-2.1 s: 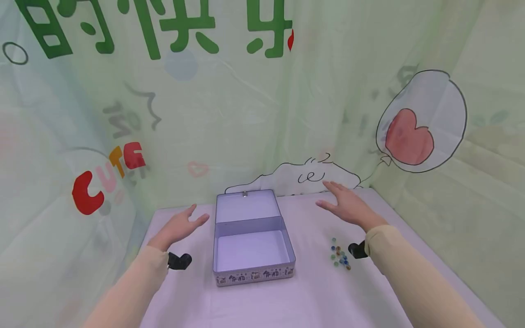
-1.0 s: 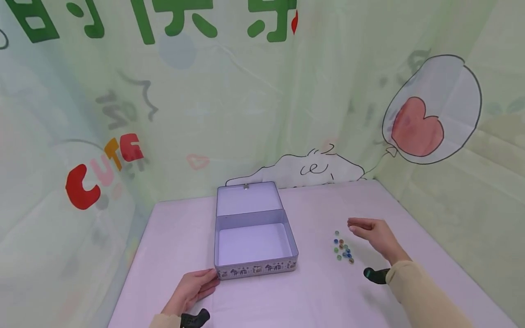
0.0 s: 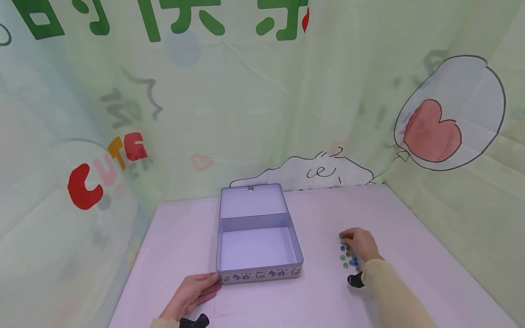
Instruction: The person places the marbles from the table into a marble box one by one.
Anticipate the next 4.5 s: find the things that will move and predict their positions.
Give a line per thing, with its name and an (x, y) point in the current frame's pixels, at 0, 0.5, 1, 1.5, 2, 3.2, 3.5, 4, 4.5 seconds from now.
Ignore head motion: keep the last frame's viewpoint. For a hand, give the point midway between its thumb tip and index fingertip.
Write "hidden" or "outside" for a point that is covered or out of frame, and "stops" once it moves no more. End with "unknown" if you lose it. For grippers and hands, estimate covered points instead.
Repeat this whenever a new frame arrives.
green glass marble: (341, 239) (345, 234) (334, 224) (275, 222) (255, 274) stops
right hand: (353, 240) (356, 234) (345, 220) (291, 215) (282, 217) (362, 227) (367, 241) (367, 252) (363, 253)

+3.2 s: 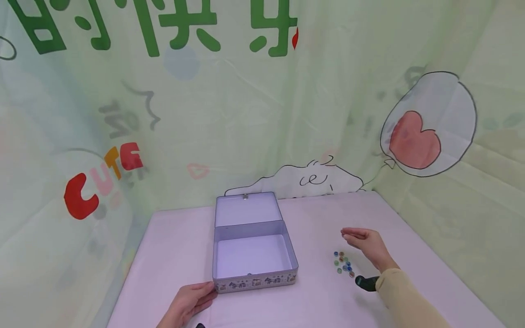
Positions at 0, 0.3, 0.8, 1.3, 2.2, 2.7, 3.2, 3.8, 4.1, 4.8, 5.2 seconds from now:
green glass marble: (345, 259) (345, 259) (345, 259) (344, 257) (343, 240) (295, 229) (251, 257) stops
right hand: (353, 232) (359, 246) (359, 256) (356, 257) (353, 237) (305, 225) (286, 224) (304, 224) (342, 226) (359, 254) (359, 260)

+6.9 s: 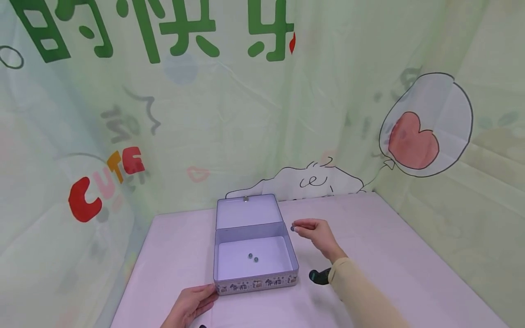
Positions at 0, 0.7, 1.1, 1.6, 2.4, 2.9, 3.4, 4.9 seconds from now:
blue glass marble: (293, 229) (257, 260) stops
dark blue glass marble: (350, 270) (350, 270) (350, 270) (350, 270) (350, 270) (350, 268) (350, 268) (239, 260)
right hand: (307, 225) (295, 224) (303, 222) (346, 225) (365, 263) (361, 266) (361, 268) (293, 234)

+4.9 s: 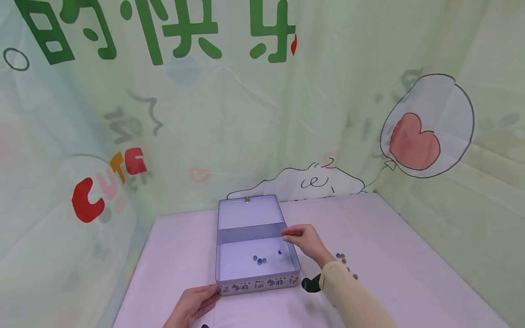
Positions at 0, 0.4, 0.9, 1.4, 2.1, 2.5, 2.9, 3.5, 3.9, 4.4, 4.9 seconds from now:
amber glass marble: (355, 276) (355, 276) (355, 276) (355, 276) (354, 277) (355, 277) (355, 276) (356, 267) (330, 248) (281, 236) (264, 261)
right hand: (294, 234) (297, 234) (321, 235) (364, 252) (366, 276) (367, 276) (367, 274) (368, 264) (341, 244) (293, 233) (286, 232)

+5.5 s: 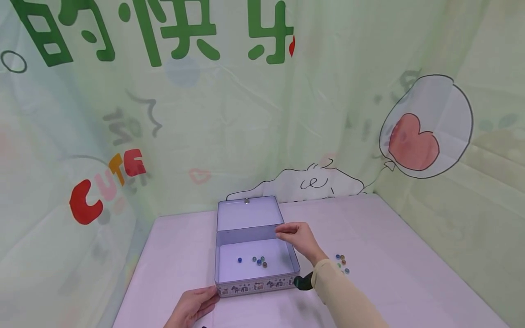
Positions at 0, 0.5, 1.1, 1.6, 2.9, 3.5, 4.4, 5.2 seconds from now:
light blue glass marble: (347, 271) (347, 271) (347, 270) (346, 270) (298, 241) (271, 238) hidden hidden
right hand: (289, 232) (343, 239) (356, 265) (357, 270) (311, 237) (284, 235) (291, 233) (354, 236)

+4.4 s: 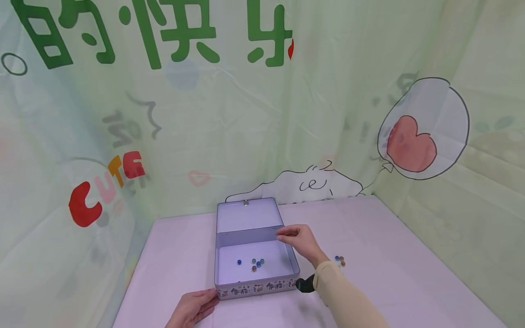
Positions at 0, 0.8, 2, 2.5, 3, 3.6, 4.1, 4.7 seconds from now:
brownish glass marble: (341, 259) (341, 259) (341, 259) (341, 255) (341, 246) (308, 233) (273, 231) (268, 260)
right hand: (290, 235) (353, 238) (352, 257) (352, 257) (351, 244) (319, 230) (284, 229) (283, 229)

